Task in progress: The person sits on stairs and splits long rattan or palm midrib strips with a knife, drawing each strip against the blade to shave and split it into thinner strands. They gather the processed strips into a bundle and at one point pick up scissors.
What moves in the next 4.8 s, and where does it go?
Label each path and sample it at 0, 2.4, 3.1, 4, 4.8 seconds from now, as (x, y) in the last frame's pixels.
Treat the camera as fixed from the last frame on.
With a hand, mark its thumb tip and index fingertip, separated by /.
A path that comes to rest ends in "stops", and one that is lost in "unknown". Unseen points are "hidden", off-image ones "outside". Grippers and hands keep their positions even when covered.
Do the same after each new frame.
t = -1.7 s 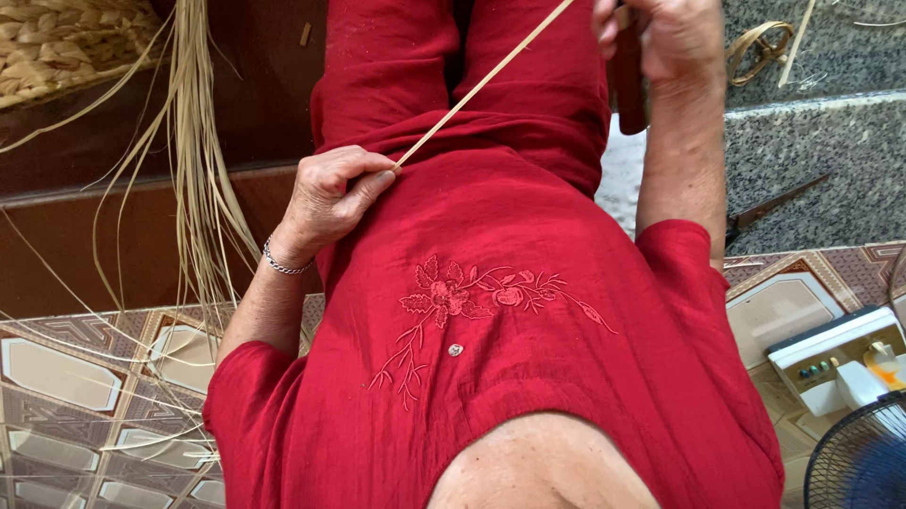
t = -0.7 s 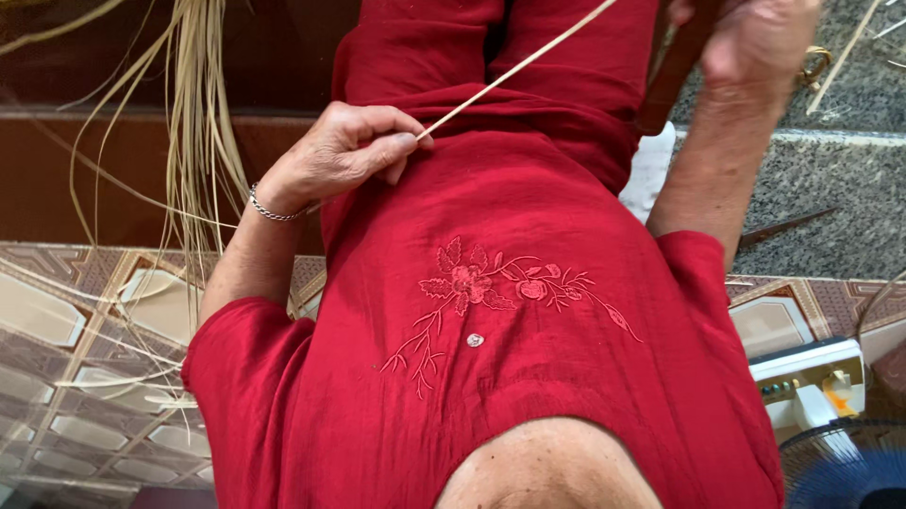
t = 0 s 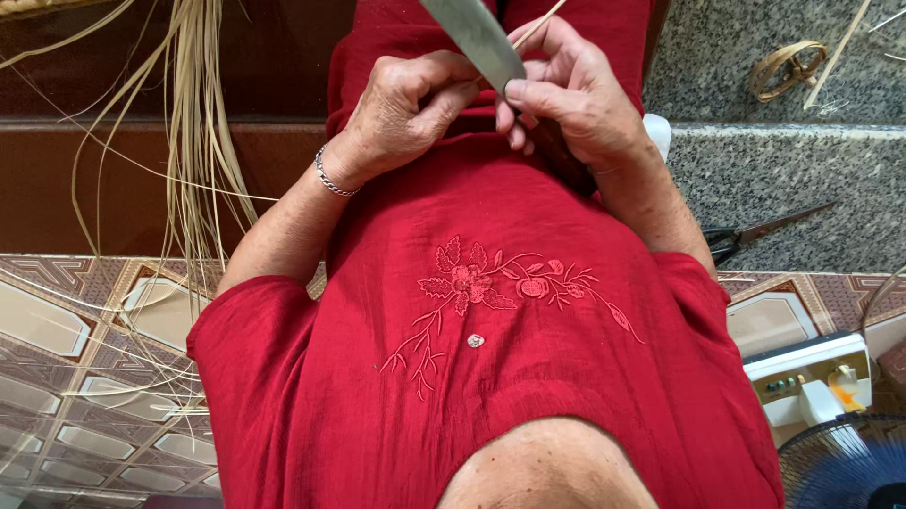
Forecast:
wooden-handled knife: (515, 88) outside outside (608, 57) (585, 36)
single long rattan strip: (521, 40) (138, 127) outside (573, 10) (505, 25)
left hand: (472, 83)/(484, 72) (127, 170)/(127, 167) (390, 21)/outside (531, 36)/(533, 27) (453, 89)/(447, 49)
right hand: (512, 82)/(508, 45) outside outside (616, 25)/outside (593, 9)/outside

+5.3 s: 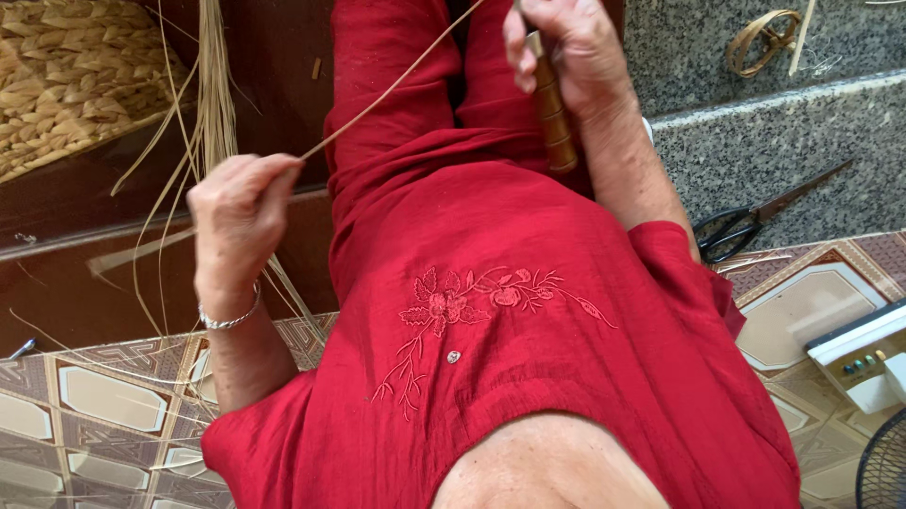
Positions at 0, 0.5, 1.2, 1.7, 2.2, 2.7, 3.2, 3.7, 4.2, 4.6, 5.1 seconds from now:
wooden-handled knife: (539, 49) (493, 69) (488, 76) (531, 75) (676, 4) (481, 55) (484, 75) (547, 30) (496, 56) (521, 33) outside
single long rattan strip: (385, 92) (426, 79) (429, 43) (421, 31) (414, 45) (394, 67) (425, 77) (425, 74) (420, 81) (415, 70) (414, 60)
left hand: (291, 168)/(290, 162) (400, 138)/(388, 101) (412, 73)/(424, 74) (396, 69)/(406, 65) (364, 111)/(377, 106) (355, 119)/(362, 108) (400, 109)/(401, 113) (340, 164)/(341, 170) (366, 137)/(372, 122) (348, 142)/(352, 141) (303, 166)/(308, 162)
right hand: outside/(527, 21) (487, 46)/(478, 10) (486, 66)/outside (532, 58)/outside outside (470, 34)/(456, 0) (467, 58)/(465, 27) outside/(557, 27) (485, 33)/outside (512, 8)/outside outside

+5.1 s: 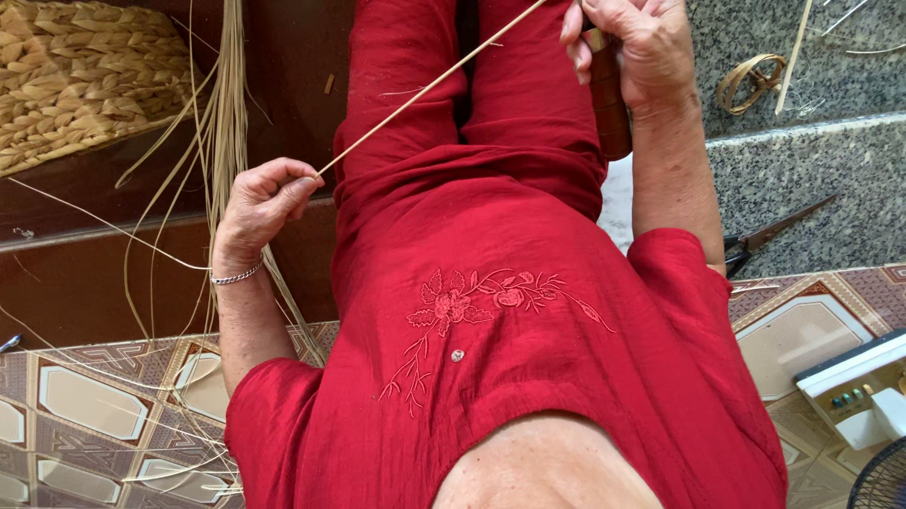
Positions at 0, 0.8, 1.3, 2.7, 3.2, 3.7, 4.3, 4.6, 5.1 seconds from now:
wooden-handled knife: (597, 45) (685, 24) (601, 55) outside (695, 3) (690, 5) (647, 59) stops
single long rattan strip: (425, 91) (453, 87) (382, 73) hidden hidden hidden hidden hidden hidden
bundle of thin rattan strips: (229, 134) (229, 134) (229, 134) (229, 134) hidden hidden (331, 66) (362, 97) (373, 15)
left hand: (310, 183)/(315, 179) (335, 181)/(341, 181) (347, 126)/(356, 129) unknown
right hand: outside/(588, 21) outside (618, 43)/(604, 61) outside outside outside outside outside outside

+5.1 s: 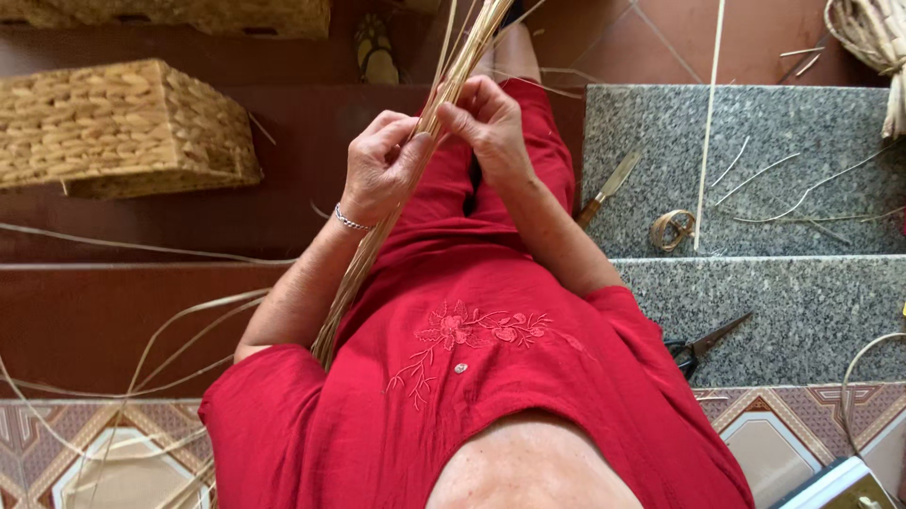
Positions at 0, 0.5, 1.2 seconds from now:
bundle of thin rattan strips: (422, 141) (433, 124) (428, 134)
left hand: (425, 138)/(429, 127) (420, 126)/(430, 115) (408, 167)/(416, 141)
right hand: (445, 106)/(445, 94) (432, 131)/(437, 114) outside/(593, 2)

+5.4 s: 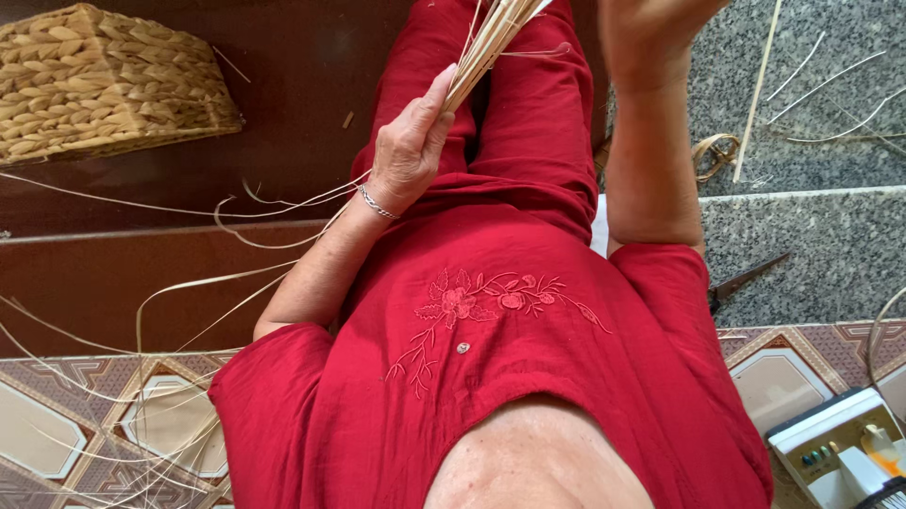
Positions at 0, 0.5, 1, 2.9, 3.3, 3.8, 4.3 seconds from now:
bundle of thin rattan strips: (467, 78) (466, 83) (435, 63) (420, 129) (436, 114) (470, 84) (482, 95)
left hand: (449, 115)/(446, 68) (455, 119)/(446, 70) (421, 70)/(436, 53) (407, 146)/(419, 120) (410, 146)/(426, 141) (436, 119)/(441, 115) (464, 101)/(480, 115)

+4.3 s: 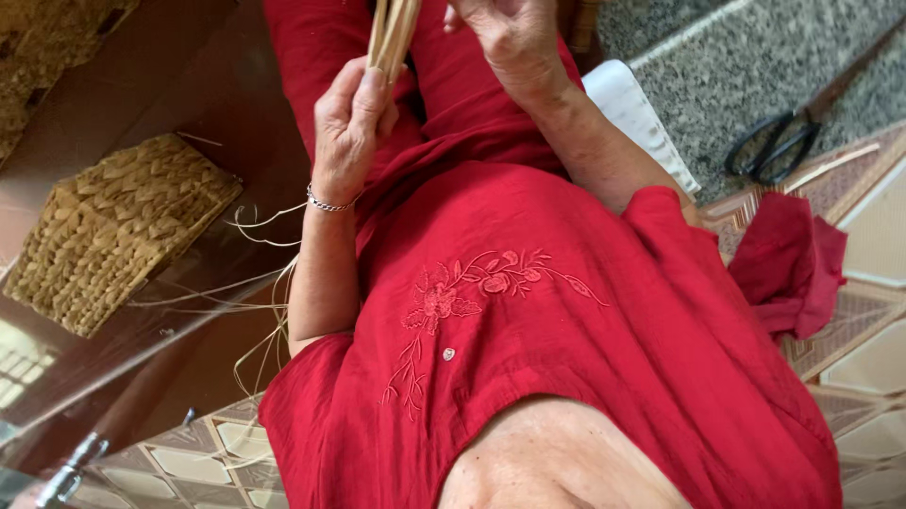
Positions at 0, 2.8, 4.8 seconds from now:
bundle of thin rattan strips: (388, 49) (238, 30) (195, 63)
left hand: (374, 69)/(400, 68) (278, 40)/(289, 60) (222, 43)/(234, 50)
right hand: outside outside (455, 116)/(454, 111)

